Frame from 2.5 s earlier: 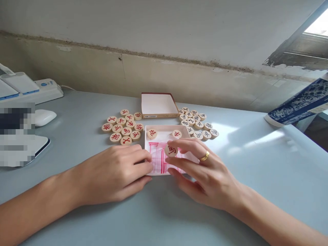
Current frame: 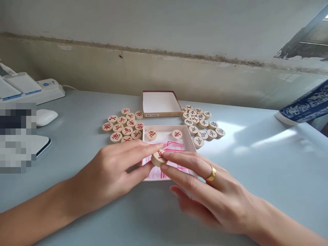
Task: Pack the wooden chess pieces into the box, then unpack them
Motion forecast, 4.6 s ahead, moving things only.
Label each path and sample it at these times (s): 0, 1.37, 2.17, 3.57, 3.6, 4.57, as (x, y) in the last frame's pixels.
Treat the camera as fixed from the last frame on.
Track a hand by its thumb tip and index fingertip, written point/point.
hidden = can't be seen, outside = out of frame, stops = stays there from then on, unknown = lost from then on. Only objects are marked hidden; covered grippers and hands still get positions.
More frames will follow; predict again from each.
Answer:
wooden chess piece with red horse character: (159, 158) hidden (128, 144) stops
wooden chess piece with red character: (177, 135) (177, 135) (176, 137) (159, 176) (151, 172) (105, 133)
right hand: (183, 181)/(160, 171) (189, 140)/(179, 138) (183, 151)/(173, 140) (166, 239)/(149, 189) (167, 235)/(149, 187) (159, 135)/(159, 139)

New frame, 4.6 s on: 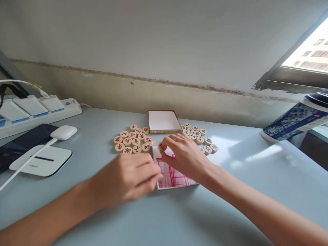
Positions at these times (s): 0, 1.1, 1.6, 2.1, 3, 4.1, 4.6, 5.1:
wooden chess piece with red cannon character: (162, 147) (177, 177) hidden hidden (133, 159) stops
folded red-lined plastic chessboard sheet: (172, 173) (172, 173) (172, 173) (172, 173) (166, 145) (162, 126) stops
left hand: (152, 168)/(151, 174) (176, 181)/(179, 174) unknown
right hand: (164, 149)/(164, 153) (183, 175)/(179, 181) (184, 174)/(180, 179) (181, 164)/(173, 157) (176, 137)/(173, 139) (178, 126)/(173, 130) (201, 167)/(210, 183) (196, 194)/(227, 193)

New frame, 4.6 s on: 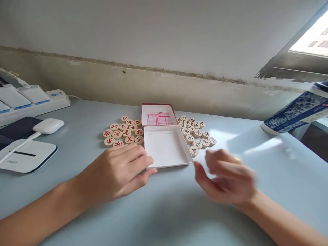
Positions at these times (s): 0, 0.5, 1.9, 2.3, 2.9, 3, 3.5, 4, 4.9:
folded red-lined plastic chessboard sheet: (159, 119) (159, 119) (159, 119) (159, 119) (160, 121) (160, 121) (158, 112) (159, 195) (176, 179)
left hand: (149, 165)/(148, 166) (141, 194)/(113, 217) unknown
right hand: (195, 161)/(203, 179) (188, 191)/(222, 190) (171, 130)/(171, 133) (158, 121)/(156, 111) unknown

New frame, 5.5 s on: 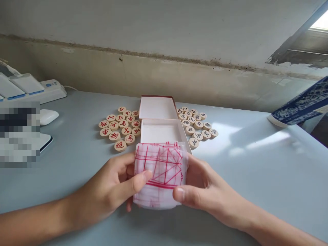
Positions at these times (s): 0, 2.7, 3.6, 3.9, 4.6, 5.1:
folded red-lined plastic chessboard sheet: (160, 175) (168, 171) (167, 166) (173, 164) (153, 159) (142, 149)
left hand: (157, 176)/(161, 171) (161, 166)/(163, 173) (150, 165)/(149, 176) (147, 161)/(156, 167) (138, 151)/(139, 152) (135, 153)/(127, 135)

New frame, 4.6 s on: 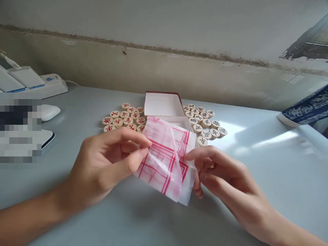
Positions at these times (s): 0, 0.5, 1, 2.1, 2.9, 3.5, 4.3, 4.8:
folded red-lined plastic chessboard sheet: (167, 159) (157, 148) (190, 162) (183, 164) (196, 192) (175, 191) (175, 185) (174, 177)
left hand: (149, 150)/(151, 151) (146, 152)/(139, 131) (173, 236)/(217, 197) (164, 179)/(159, 187) (164, 203)/(172, 162) (166, 208)/(171, 197) (160, 174)/(155, 179) (163, 177)/(163, 154)
right hand: (194, 173)/(184, 165) (192, 186)/(188, 180) (185, 180)/(177, 187) (191, 170)/(184, 171) (222, 191)/(190, 178) (195, 183)/(182, 192) (194, 168)/(198, 191) (195, 168)/(195, 186)

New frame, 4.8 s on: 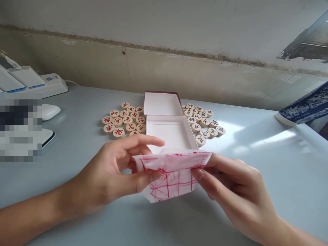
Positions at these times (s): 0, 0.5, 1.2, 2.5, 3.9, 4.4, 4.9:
folded red-lined plastic chessboard sheet: (172, 174) (175, 165) (172, 159) (196, 167) (178, 172) (178, 171) (177, 176)
left hand: (161, 174)/(162, 152) (155, 160)/(152, 166) (144, 158)/(149, 154) (155, 235)/(180, 148) (159, 170)/(159, 182) (159, 164)/(161, 181) (159, 167)/(159, 184)
right hand: (192, 165)/(192, 182) (199, 160)/(196, 173) (205, 163)/(190, 160) (187, 188)/(177, 186) (190, 166)/(183, 158) (192, 166)/(183, 160) (181, 170)/(179, 177)

